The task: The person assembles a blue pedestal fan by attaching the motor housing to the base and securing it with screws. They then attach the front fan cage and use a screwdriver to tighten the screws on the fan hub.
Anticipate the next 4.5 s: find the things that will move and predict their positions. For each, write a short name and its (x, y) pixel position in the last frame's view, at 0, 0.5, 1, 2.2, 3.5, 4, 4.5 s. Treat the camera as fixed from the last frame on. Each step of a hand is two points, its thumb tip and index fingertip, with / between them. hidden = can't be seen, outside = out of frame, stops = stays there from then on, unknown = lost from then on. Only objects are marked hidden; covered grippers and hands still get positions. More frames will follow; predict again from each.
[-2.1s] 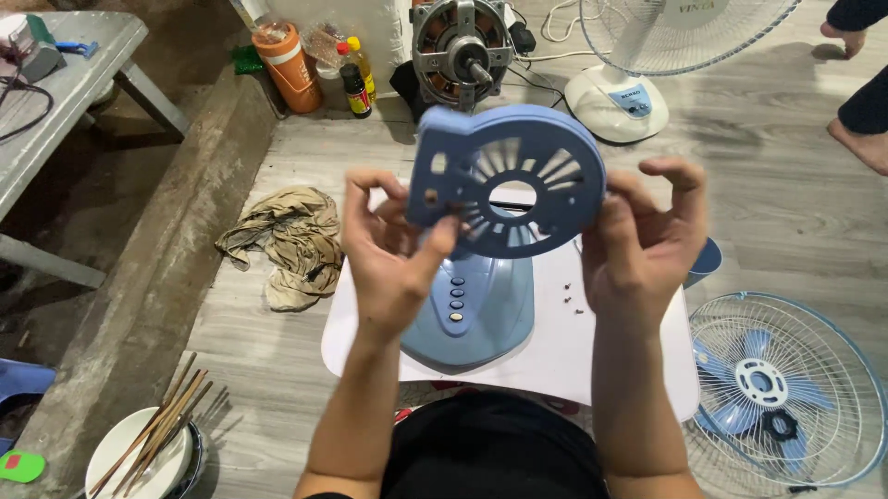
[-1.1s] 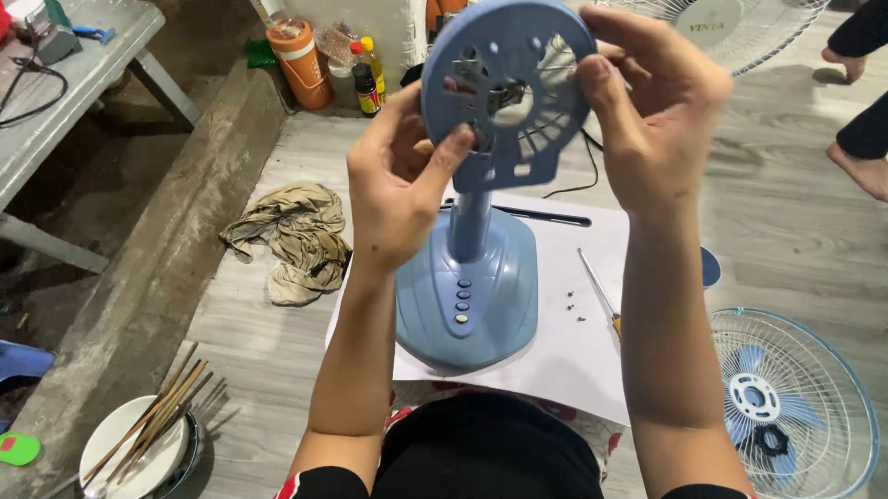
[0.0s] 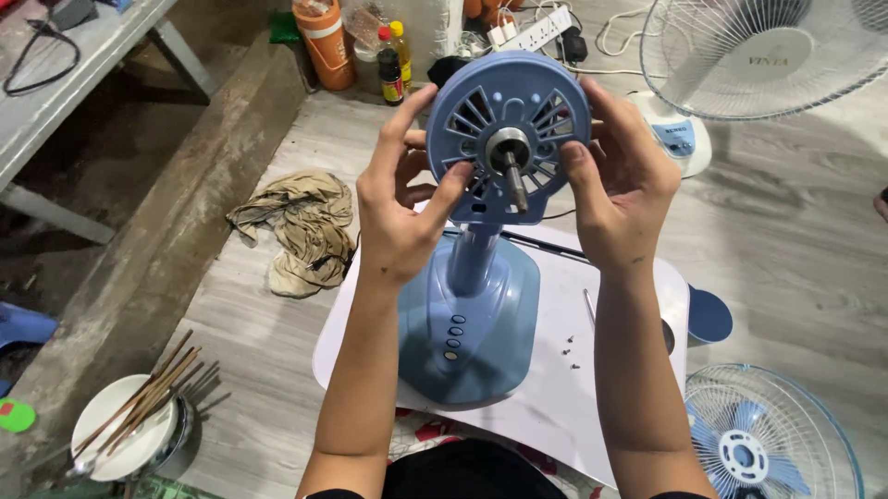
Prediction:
round blue slotted motor cover: (508, 139) (514, 148) (486, 79) stops
red and yellow screwdriver: (591, 308) (591, 308) (591, 308) (640, 340) (638, 342) (629, 338) (624, 404)
small metal screw: (566, 352) (566, 352) (566, 352) (573, 327) (568, 314) (547, 322) (530, 314)
left hand: (471, 168)/(430, 87) (463, 169)/(447, 89) (457, 295)/(458, 270) (561, 331)/(560, 331) (562, 321)/(568, 315) (541, 327)/(548, 321) (525, 319)/(529, 305)
right hand: (563, 145)/(585, 82) (564, 153)/(593, 99) (709, 317)/(722, 298) (622, 377)/(633, 358) (622, 379)/(635, 357) (615, 370)/(628, 349) (629, 448)/(638, 412)

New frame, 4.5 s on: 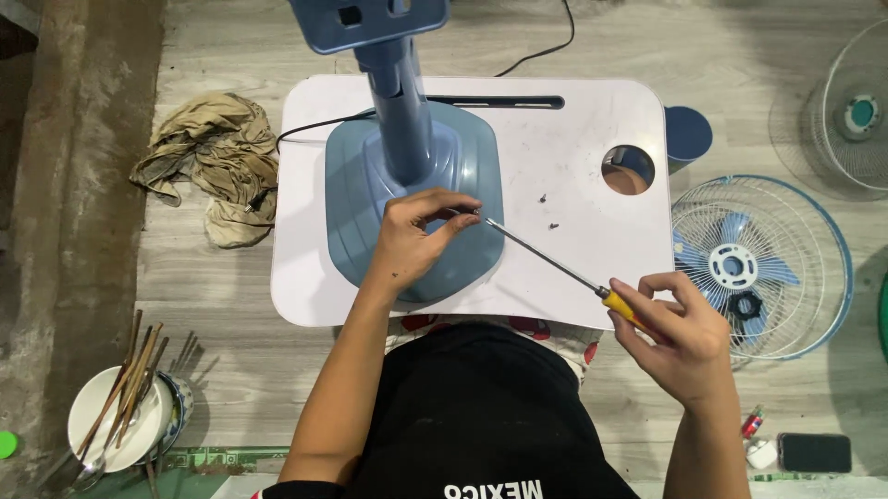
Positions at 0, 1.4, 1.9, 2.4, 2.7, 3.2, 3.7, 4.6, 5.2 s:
round blue slotted motor cover: (369, 17) (369, 17) (369, 17) (369, 17) (369, 17) (369, 17) outside outside outside
blue fan stand with motor: (408, 155) (408, 155) (408, 155) (408, 155) (408, 155) (408, 155) (404, 162) (404, 189) (388, 212)
red and yellow screwdriver: (597, 290) (605, 294) (607, 302) (629, 287) (613, 257) (645, 252) (685, 249) (765, 340) hidden
small metal screw: (481, 216) (478, 231) (440, 223) (453, 215) (465, 209) (487, 184) (511, 165) (466, 145) (298, 20)
left hand: (479, 222)/(480, 205) (471, 225)/(472, 225) (432, 216)/(438, 207) (430, 207)/(446, 198) (463, 213)/(483, 180) (405, 130)/(302, 64) (433, 107)/(393, 84) (344, 146)/(277, 63) (340, 61)/outside
right hand: (613, 317)/(617, 281) (612, 301)/(625, 290) (614, 321)/(703, 322) (632, 294)/(692, 288) (640, 260)/(670, 246) (672, 255)/(698, 238) (705, 254)/(736, 239) (746, 302)/(832, 288) (676, 260)/(813, 300)

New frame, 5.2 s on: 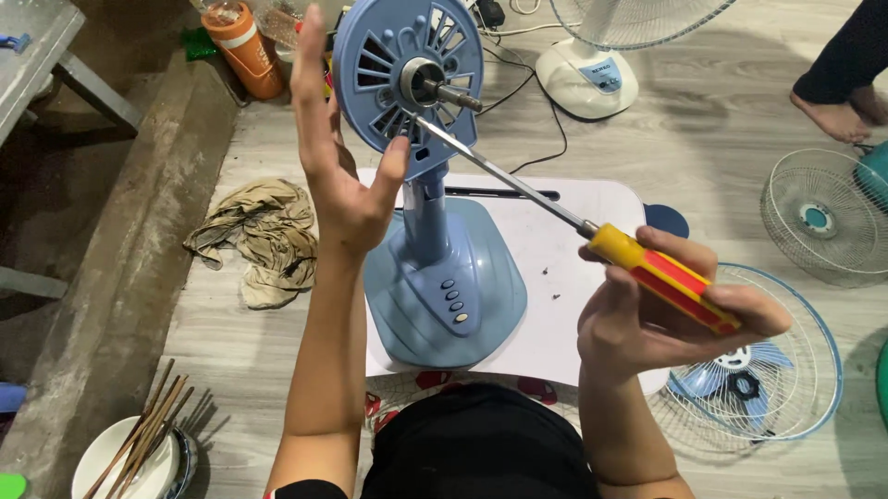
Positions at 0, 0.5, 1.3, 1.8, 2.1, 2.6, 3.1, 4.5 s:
round blue slotted motor cover: (411, 80) (415, 81) (400, 76) (397, 79) (393, 76) (389, 73) (394, 74) (409, 79)
blue fan stand with motor: (427, 238) (426, 240) (445, 234) (447, 235) (448, 233) (444, 229) (446, 230) (438, 234)
red and yellow screwdriver: (586, 229) (568, 205) (554, 192) (562, 182) (563, 190) (542, 190) (563, 186) (551, 185)
small metal screw: (408, 114) (395, 100) (430, 87) (456, 88) (462, 88) (437, 87) (457, 89) (408, 96)
left hand: (404, 143)/(316, 33) (389, 125)/(340, 31) (378, 100)/(327, 27) (372, 108)/(323, 34) (367, 107)/(319, 31) (367, 104)/(312, 29) (373, 104)/(319, 30) (396, 116)/(324, 34)
right hand: (626, 269)/(714, 290) (592, 244)/(716, 278) (612, 309)/(630, 201) (576, 256)/(759, 269) (608, 296)/(697, 271) (617, 313)/(633, 234) (649, 308)/(698, 175) (545, 286)/(634, 257)

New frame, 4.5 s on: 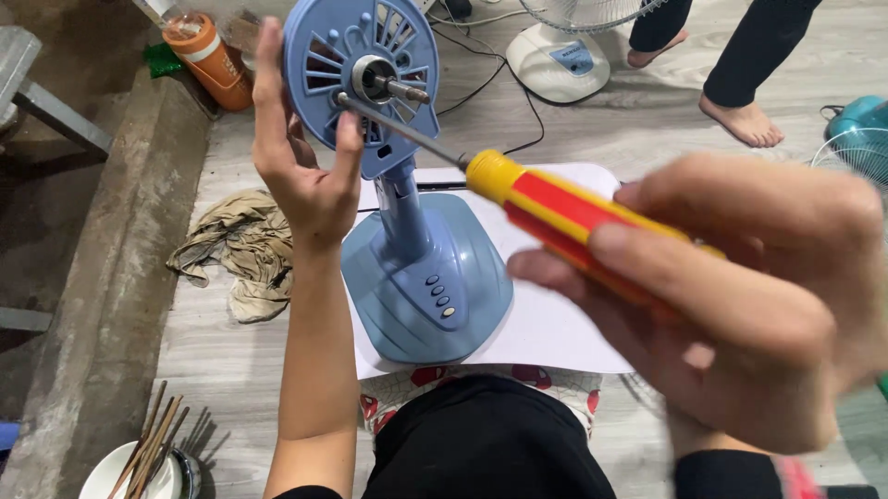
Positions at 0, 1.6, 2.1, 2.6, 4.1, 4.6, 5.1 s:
blue fan stand with motor: (405, 236) (402, 241) (401, 239) (401, 236) (387, 241) stops
red and yellow screwdriver: (502, 180) hidden hidden (560, 126) hidden hidden (560, 130)
left hand: (353, 117)/(263, 36) (373, 113)/(333, 38) (426, 212)/(387, 126) (428, 192)/(320, 113) (405, 153)/(336, 149) (409, 155)/(353, 129) (410, 156)/(358, 125)

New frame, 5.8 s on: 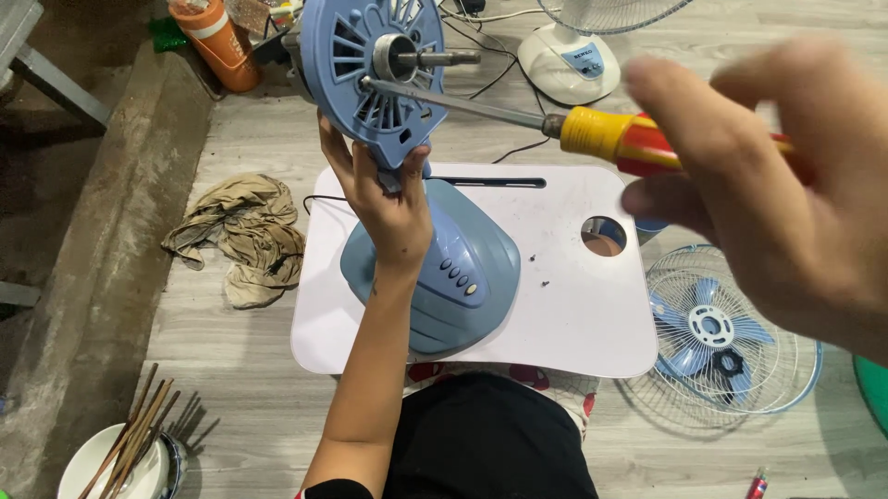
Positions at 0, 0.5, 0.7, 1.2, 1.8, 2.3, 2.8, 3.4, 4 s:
red and yellow screwdriver: (583, 132) (605, 114) (606, 111) (594, 124) (574, 151) (585, 131) (584, 136) (587, 123) (580, 136)
left hand: (429, 147)/(369, 121) (430, 143)/(380, 107) (428, 143)/(376, 110) (426, 143)/(379, 111) (427, 145)/(378, 111) (426, 144)/(376, 108) (427, 143)/(381, 108) (424, 142)/(380, 115) (425, 143)/(384, 116)
right hand: (642, 192)/(681, 129) (763, 184)/(865, 120) (761, 183)/(883, 120) (701, 155)/outside (675, 204)/(844, 183) (695, 202)/(870, 139) (679, 209)/(886, 152) (679, 163)/(857, 131) (671, 178)/(856, 134)

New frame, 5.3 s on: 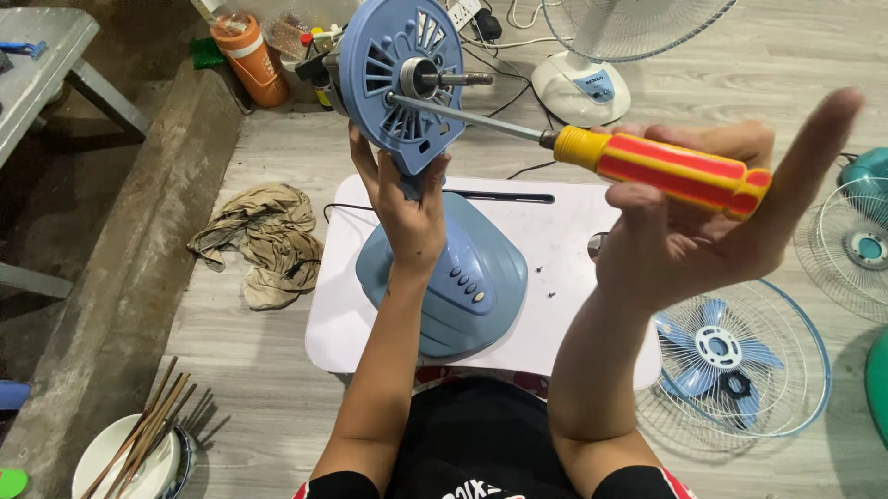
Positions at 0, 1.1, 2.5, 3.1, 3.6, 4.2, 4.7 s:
round blue slotted motor cover: (404, 79) (400, 81) (406, 85) (407, 81) (399, 90) (365, 104) (365, 104)
blue fan stand with motor: (418, 240) (418, 242) (416, 243) (417, 243) (423, 236) (437, 232) (437, 232)
red and yellow screwdriver: (580, 147) (567, 137) (572, 154) (559, 153) (665, 164) (612, 303) (603, 306)
left hand: (445, 155)/(394, 126) (437, 155)/(391, 126) (451, 155)/(398, 126) (458, 157)/(399, 128) (457, 160)/(393, 130) (464, 220)/(404, 205) (544, 298)/(548, 297)
right hand: (623, 192)/(807, 143) (640, 172)/(806, 120) (622, 187)/(623, 152) (605, 192)/(563, 116) (715, 214)/(689, 135) (615, 326)/(613, 310) (604, 333)/(610, 314)

